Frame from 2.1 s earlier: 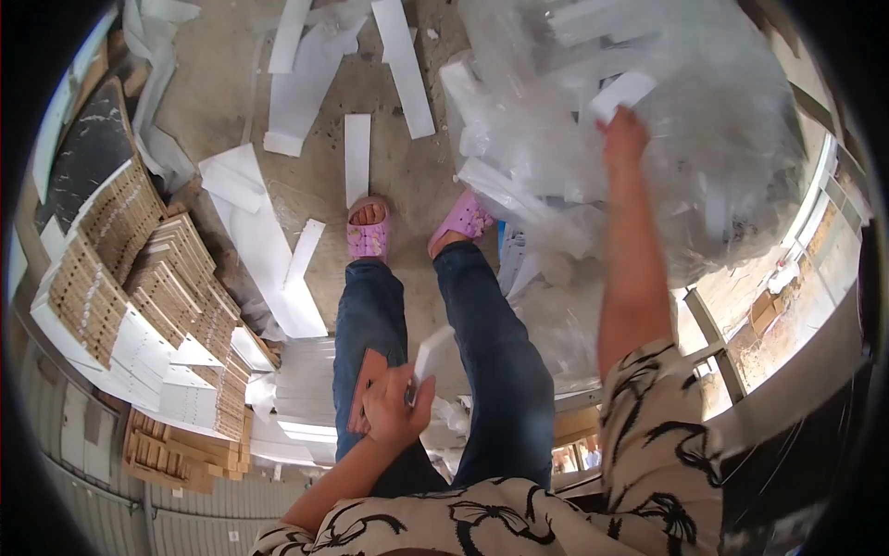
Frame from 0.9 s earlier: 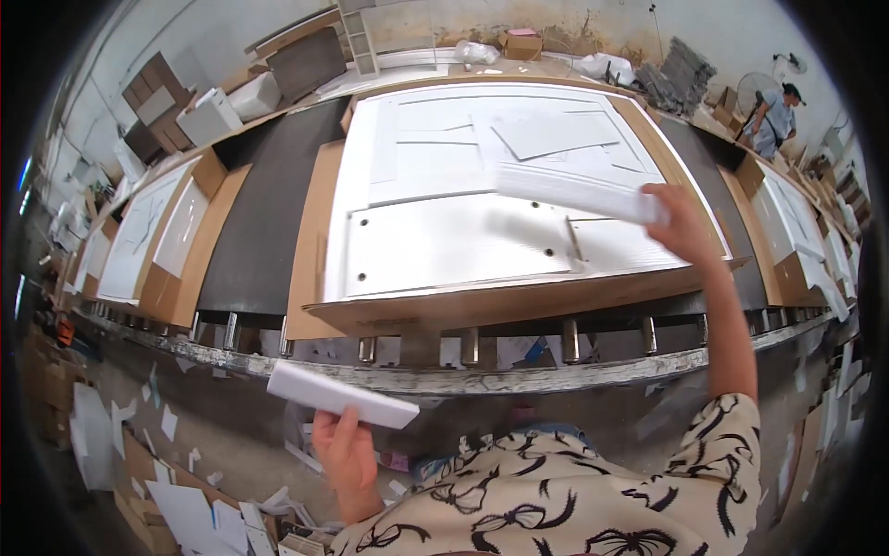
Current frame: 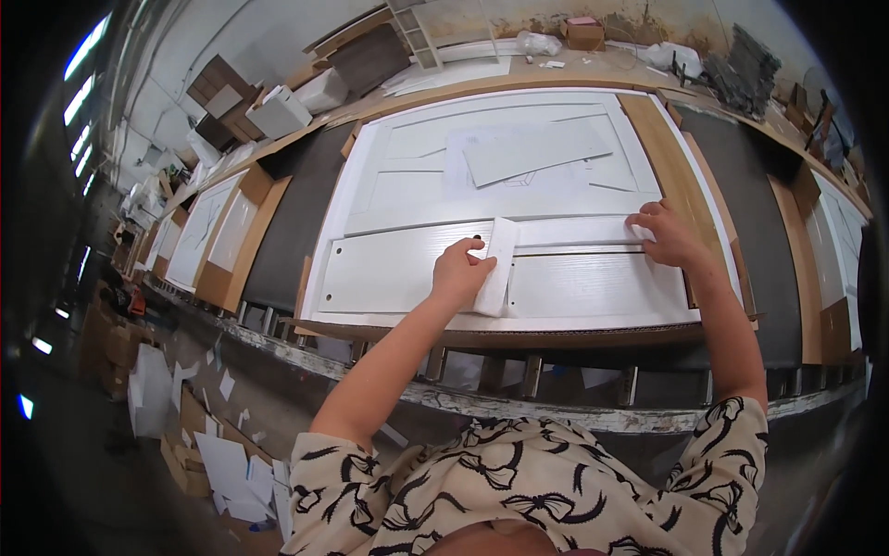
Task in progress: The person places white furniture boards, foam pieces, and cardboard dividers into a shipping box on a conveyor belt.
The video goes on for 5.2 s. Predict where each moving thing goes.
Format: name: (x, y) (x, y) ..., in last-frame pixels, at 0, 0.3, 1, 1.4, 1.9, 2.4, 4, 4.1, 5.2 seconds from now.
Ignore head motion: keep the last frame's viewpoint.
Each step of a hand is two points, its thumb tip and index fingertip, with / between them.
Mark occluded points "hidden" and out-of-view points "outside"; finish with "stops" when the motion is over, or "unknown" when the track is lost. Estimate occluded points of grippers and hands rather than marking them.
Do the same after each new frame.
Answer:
short white foam strip: (496, 267) (491, 267) (490, 268) (487, 268) (485, 274) (475, 269) (425, 262) (425, 262) hidden
left hand: (491, 263)/(479, 247) (483, 264)/(473, 251) (485, 269)/(476, 254) (481, 274)/(475, 259) (477, 280)/(473, 256) (460, 287)/(468, 264) (481, 507)/(477, 506) (494, 521)/(488, 520) outside/(589, 555)
right hand: (651, 243)/(633, 220) (609, 253)/(593, 231) (566, 303)/(547, 280) (556, 291)/(541, 266) (489, 269)/(482, 238) (576, 248)/(569, 206) (559, 453)/(551, 449) (558, 452)/(549, 450) (542, 410)/(539, 403)

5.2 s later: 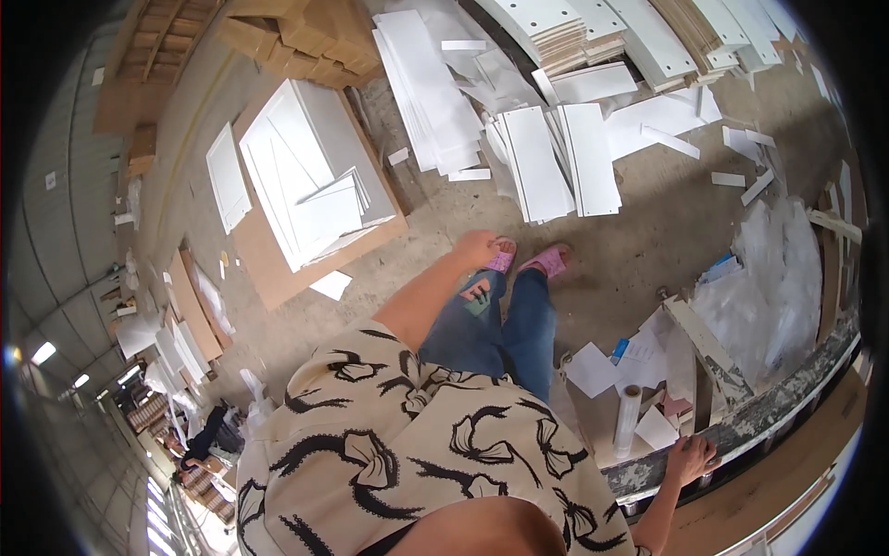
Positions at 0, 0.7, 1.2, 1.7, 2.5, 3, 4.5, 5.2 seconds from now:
large white foam sheet: (428, 90) (440, 114) (439, 115) (470, 64) hidden hidden (779, 500) hidden
left hand: (500, 248)/(496, 248) (459, 159)/(449, 160) (439, 143)/(436, 147) (468, 245)/(484, 223) (758, 430)/(760, 424) (764, 550)/(772, 550) (808, 488)/(810, 487) (497, 493)/(493, 495)
right hand: (689, 442)/(693, 444) (623, 420)/(632, 409) (595, 403)/(597, 401) (569, 257)/(577, 235) outside outside outside (432, 302)/(427, 295)

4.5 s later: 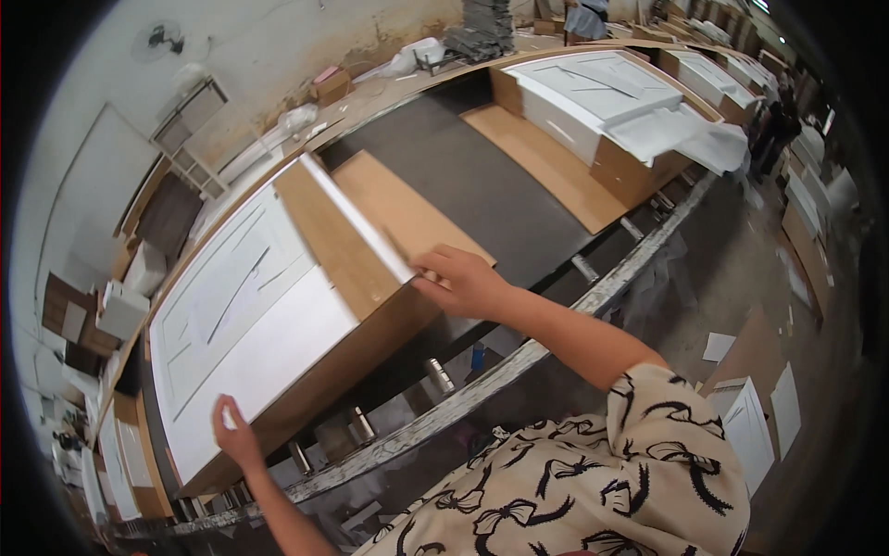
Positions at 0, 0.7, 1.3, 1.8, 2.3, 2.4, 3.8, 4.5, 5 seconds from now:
left hand: (232, 405)/(225, 400) (663, 340)/(663, 333) (698, 358)/(699, 357) (636, 431)/(639, 427) outside outside outside outside (529, 528)/(530, 523)
right hand: (423, 287)/(421, 271) (681, 428)/(682, 428) (569, 500)/(561, 504) (556, 522)/(552, 524) outside outside outside outside outside

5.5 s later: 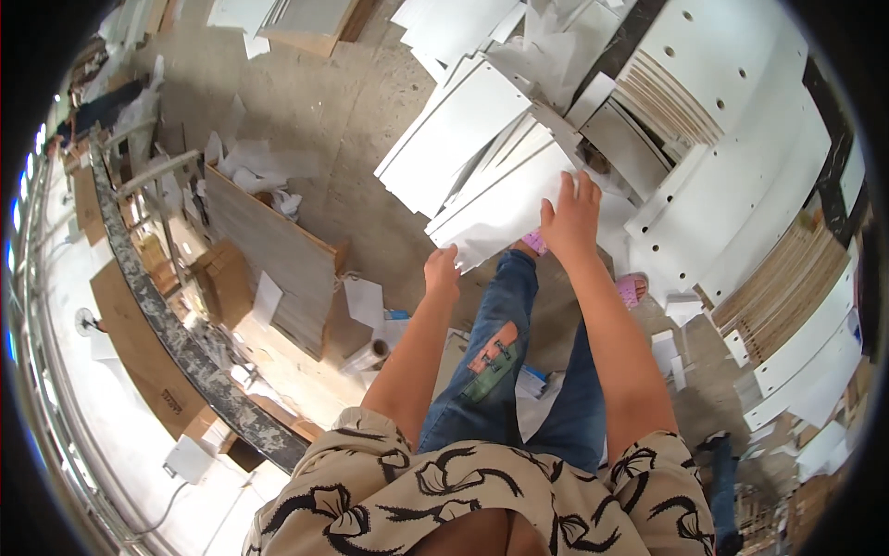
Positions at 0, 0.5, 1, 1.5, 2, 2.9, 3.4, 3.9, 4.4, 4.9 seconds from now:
small white grooved boards: (503, 206) (453, 141) (514, 175) (691, 239) (713, 225) (713, 225) (713, 225) (713, 225) (703, 225) (690, 216)
wide white board with corner holes: (813, 327) (813, 327) (813, 327) (813, 327) (813, 327) (797, 336) (793, 387) (753, 372) (742, 320) (720, 322)
wide white board with corner holes: (806, 375) (806, 375) (806, 375) (806, 375) (806, 375) (773, 391) (769, 416) (790, 304) (758, 245) (724, 248)
left hand: (451, 243)/(454, 252) (411, 199)/(411, 202) (449, 261)/(450, 249) (636, 301)/(631, 290) (625, 307)/(620, 303) (733, 344)/(717, 343) (754, 384)/(739, 371) (700, 382)/(686, 355) (660, 275)/(640, 228) (645, 252)/(617, 231)
right hand: (546, 199)/(565, 169) (510, 114)/(522, 83) (590, 162)/(593, 139) (736, 225)/(744, 211) (685, 338)/(694, 325) (720, 411)/(729, 420) (733, 432)/(717, 429) (714, 394)/(701, 383) (735, 364)/(722, 363) (714, 362)/(703, 362)

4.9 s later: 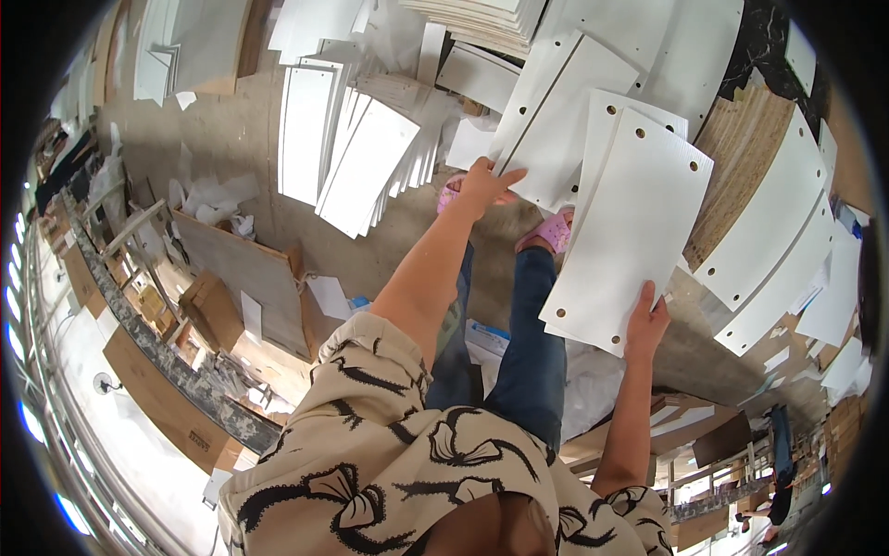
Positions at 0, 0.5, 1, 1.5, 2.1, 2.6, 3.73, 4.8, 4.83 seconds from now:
long white drilled board: (618, 25) (618, 25) (618, 25) (618, 25) (606, 12) (606, 73) (592, 210) (206, 380) (193, 371)
small white grooved boards: (565, 122) (474, 181) (563, 139) (583, 137) (552, 167) (521, 202) (423, 349) (276, 430) (274, 430)
wide white board with corner holes: (632, 229) (642, 157) (617, 38) (618, 36) (594, 67) (562, 120) (427, 290) (250, 341) (243, 342)
wide white board with corner holes: (600, 139) (613, 75) hidden hidden hidden (565, 98) (468, 283) hidden hidden
left hand: (523, 176)/(495, 165) (419, 244)/(420, 228) (522, 215)/(522, 201) (533, 182)/(482, 135) (502, 207)/(487, 181) (464, 237)/(473, 231) (335, 394)/(336, 365) (271, 491)/(272, 461) (266, 492)/(268, 460)
right hand: (648, 281)/(640, 284) (662, 204)/(657, 214) (619, 167)/(621, 170) (576, 179)/(593, 179) (552, 211)/(558, 210) (502, 250)/(506, 246) (707, 121)/(709, 116) (105, 363)/(125, 305) (102, 361)/(120, 306)

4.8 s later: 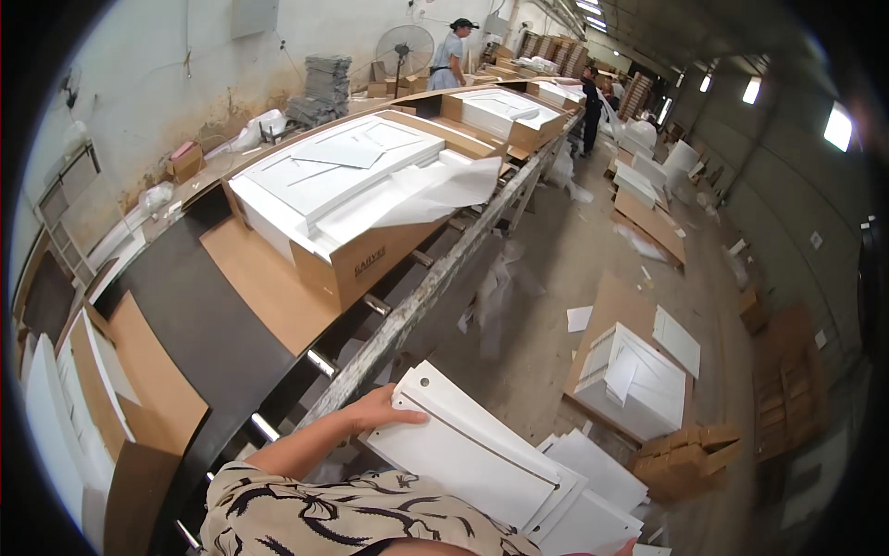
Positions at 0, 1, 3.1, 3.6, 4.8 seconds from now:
long white drilled board: (590, 525) (609, 330) (427, 159) (432, 160) (443, 159)
small white grooved boards: (465, 456) (507, 309) (318, 254) (319, 251) (314, 247)
wide white board with corner holes: (535, 480) (559, 324) (356, 252) (358, 249) (356, 240)
left hand: (425, 420)/(413, 397) (486, 262)/(471, 265) (261, 291)/(262, 313) (265, 293)/(255, 311) (258, 301)/(248, 309)
right hand: (628, 490)/(618, 495) (657, 325)/(653, 344) (435, 179)/(435, 182) (435, 184)/(437, 185) (429, 192)/(432, 194)

